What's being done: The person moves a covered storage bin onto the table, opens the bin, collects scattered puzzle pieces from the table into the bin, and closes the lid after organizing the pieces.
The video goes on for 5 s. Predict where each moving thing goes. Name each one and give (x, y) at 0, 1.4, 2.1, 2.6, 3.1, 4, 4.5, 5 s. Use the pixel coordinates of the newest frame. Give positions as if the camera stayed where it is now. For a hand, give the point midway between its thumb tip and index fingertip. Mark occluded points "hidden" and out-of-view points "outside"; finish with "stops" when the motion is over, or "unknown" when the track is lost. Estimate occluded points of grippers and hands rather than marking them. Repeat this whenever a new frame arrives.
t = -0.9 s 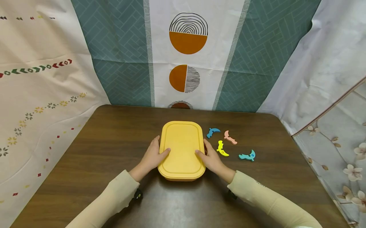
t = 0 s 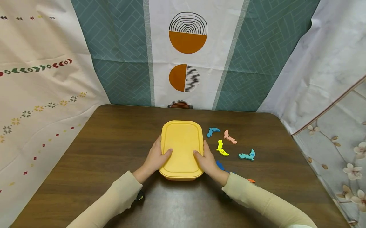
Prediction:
yellow bin lid: (182, 149) (183, 147) (183, 145) (181, 144) (174, 145) (162, 149) (154, 148) (149, 147)
left hand: (163, 142) (164, 141) (164, 138) (160, 137) (154, 137) (141, 138) (133, 137) (127, 136)
right hand: (198, 145) (199, 143) (200, 141) (198, 140) (193, 141) (182, 144) (174, 143) (169, 142)

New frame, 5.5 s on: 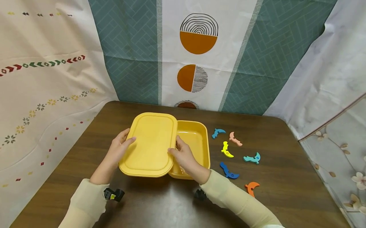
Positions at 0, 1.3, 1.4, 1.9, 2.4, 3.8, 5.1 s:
yellow bin lid: (150, 144) (137, 149) (135, 149) (133, 152) (131, 156) (133, 160) (134, 160)
left hand: (129, 132) (116, 138) (115, 138) (112, 141) (110, 144) (115, 149) (116, 150)
right hand: (170, 141) (157, 146) (156, 146) (152, 150) (149, 153) (149, 158) (148, 159)

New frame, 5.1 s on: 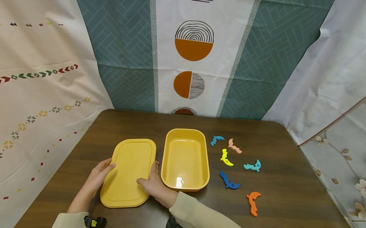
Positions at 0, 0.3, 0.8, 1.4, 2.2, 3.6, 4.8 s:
left hand: (111, 162) (113, 162) (113, 162) (112, 162) (117, 155) (151, 158) (165, 166)
right hand: (144, 170) (144, 170) (144, 170) (139, 173) (136, 176) (175, 155) (207, 149)

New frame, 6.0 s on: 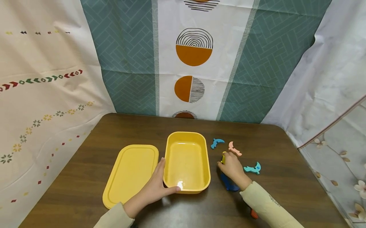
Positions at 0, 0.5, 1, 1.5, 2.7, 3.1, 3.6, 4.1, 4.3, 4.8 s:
neon yellow knife-shaped piece: (225, 161) (225, 161) (225, 161) (223, 161) (220, 161) (219, 160) (217, 156) (216, 154) (213, 154) (206, 156)
right hand: (220, 159) (222, 165) (224, 165) (224, 165) (220, 166) (219, 165) (218, 162) (217, 160) (214, 160) (207, 162)

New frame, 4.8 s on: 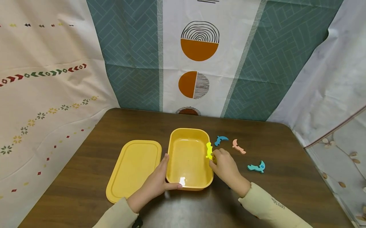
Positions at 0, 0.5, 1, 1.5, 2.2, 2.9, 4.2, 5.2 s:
neon yellow knife-shaped piece: (210, 155) (205, 159) (200, 161) (195, 165) (192, 170) (190, 172) stops
right hand: (210, 160) (205, 164) (200, 166) (195, 169) (193, 173) (193, 176) (193, 179) (191, 173)

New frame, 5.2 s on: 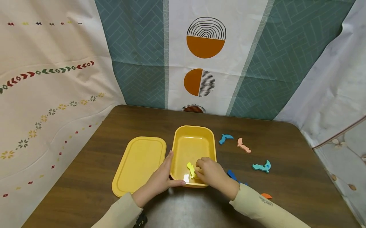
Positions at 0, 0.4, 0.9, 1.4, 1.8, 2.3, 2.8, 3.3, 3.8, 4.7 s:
dark blue knife-shaped piece: (233, 177) (233, 177) (233, 177) (233, 177) (233, 177) (233, 177) (233, 177) (233, 177) (227, 168) (228, 171)
right hand: (195, 171) (200, 170) (204, 170) (211, 169) (217, 171) (221, 172) (226, 173) (228, 178) stops

